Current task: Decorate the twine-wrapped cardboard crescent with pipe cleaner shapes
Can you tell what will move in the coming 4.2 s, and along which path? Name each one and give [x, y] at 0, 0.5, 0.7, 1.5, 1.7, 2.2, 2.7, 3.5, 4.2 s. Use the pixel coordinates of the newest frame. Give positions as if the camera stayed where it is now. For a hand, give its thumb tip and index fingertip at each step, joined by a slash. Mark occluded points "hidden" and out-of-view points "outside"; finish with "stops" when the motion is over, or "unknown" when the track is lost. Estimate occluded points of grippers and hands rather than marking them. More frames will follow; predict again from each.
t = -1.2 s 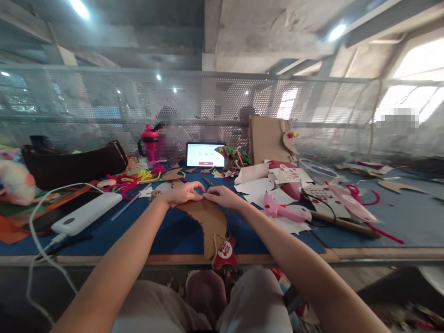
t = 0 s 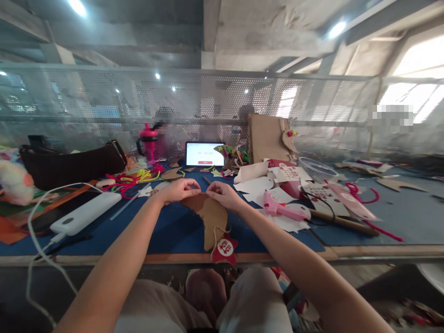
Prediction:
cardboard crescent with twine and red star tag: [210, 214] [212, 201] [211, 201] [209, 201] [209, 201] [209, 201] [212, 201] [192, 191] [192, 192]
left hand: [203, 192]/[201, 192] [200, 176]/[189, 167] [207, 179]/[200, 175] [209, 181]/[206, 181] [209, 181]/[206, 181] [211, 182]/[205, 180] [211, 183]/[206, 181] [192, 175]/[190, 173] [192, 175]/[190, 173]
right hand: [206, 193]/[208, 194] [216, 180]/[218, 182] [217, 180]/[218, 181] [216, 180]/[217, 181] [217, 179]/[214, 180] [214, 182]/[213, 184] [216, 181]/[215, 183] [222, 178]/[217, 180] [225, 180]/[221, 175]

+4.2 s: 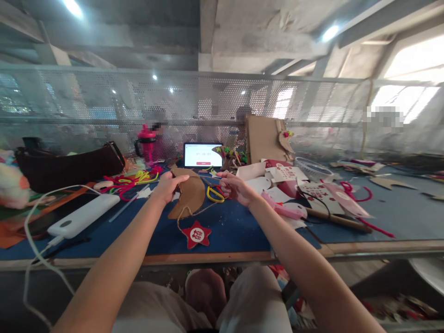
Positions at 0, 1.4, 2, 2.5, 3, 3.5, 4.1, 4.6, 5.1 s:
cardboard crescent with twine and red star tag: [191, 192] [200, 199] [201, 195] [203, 197] [204, 199] [205, 199] [203, 195] stops
left hand: [191, 176]/[188, 174] [203, 182]/[201, 180] [204, 179]/[201, 176] [204, 180]/[202, 177] [205, 182]/[202, 180] [205, 182]/[203, 179] [204, 180]/[200, 178] stops
right hand: [223, 180]/[219, 176] [215, 180]/[216, 185] [207, 193]/[206, 196] [216, 183]/[215, 188] [218, 186]/[218, 190] [219, 184]/[220, 188] [202, 202]/[204, 203] [213, 194]/[213, 198] [279, 209]/[273, 198]

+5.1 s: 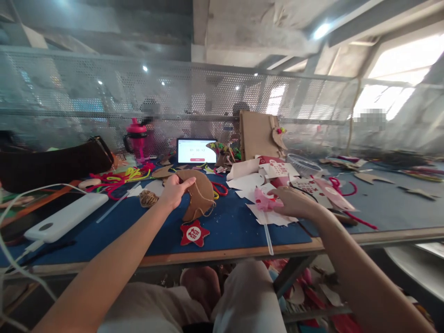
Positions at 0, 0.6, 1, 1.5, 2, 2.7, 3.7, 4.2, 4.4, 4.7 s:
pink hot glue gun: [268, 202] [273, 185] [241, 178] [226, 180] [225, 182] [225, 182] [230, 181] [249, 172] [255, 172] [241, 179]
right hand: [272, 204]/[266, 194] [272, 191]/[270, 188] [243, 188]/[244, 191] [229, 188]/[234, 190] [228, 189]/[234, 190] [229, 187]/[235, 190] [235, 187]/[240, 190] [252, 180]/[254, 183] [256, 180]/[258, 183] [242, 185]/[244, 187]

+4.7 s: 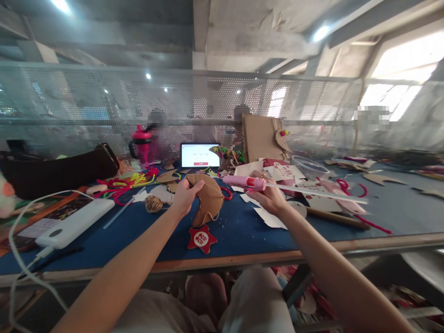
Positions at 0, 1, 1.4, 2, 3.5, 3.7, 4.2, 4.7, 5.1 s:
pink hot glue gun: [247, 183] [237, 185] [240, 184] [262, 198] [273, 203] stops
right hand: [248, 190]/[251, 191] [242, 191]/[247, 195] [246, 191]/[250, 194] [272, 202]/[268, 198] [219, 180]/[223, 182] [220, 181]/[223, 182] [216, 182]/[215, 178] [212, 183]/[213, 181] [213, 183]/[213, 182]

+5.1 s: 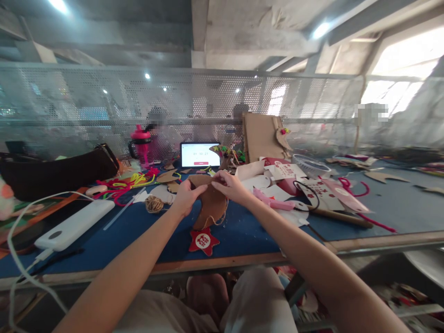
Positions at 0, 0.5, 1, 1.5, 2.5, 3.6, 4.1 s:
cardboard crescent with twine and red star tag: [212, 199] [212, 200] [212, 201] [211, 201] [203, 197] [214, 210] [215, 212]
left hand: [209, 184]/[206, 178] [208, 184]/[206, 179] [209, 184]/[206, 179] [208, 183]/[205, 178] [198, 180]/[193, 181] [213, 191]/[209, 189] [217, 194]/[215, 193]
right hand: [213, 183]/[214, 182] [211, 184]/[214, 182] [211, 184]/[213, 183] [214, 180]/[212, 182] [230, 181]/[233, 187] [223, 184]/[223, 195] [218, 194]/[220, 198]

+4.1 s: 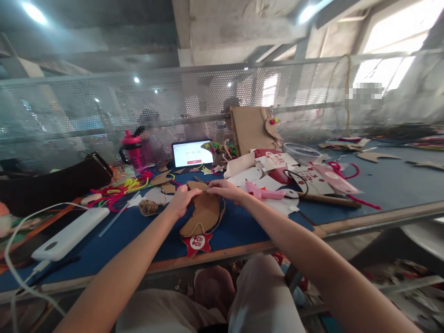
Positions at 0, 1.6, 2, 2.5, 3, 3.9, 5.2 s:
left hand: [204, 191]/[203, 190] [199, 187]/[195, 189] [197, 186]/[194, 192] [192, 191]/[193, 192] [195, 193]/[200, 193] [195, 198]/[202, 199] [184, 202]/[189, 200]
right hand: [206, 190]/[209, 194] [206, 190]/[212, 195] [210, 186]/[212, 191] [208, 193]/[213, 199] [210, 194]/[207, 193] [210, 198]/[200, 194] [240, 175]/[247, 179]

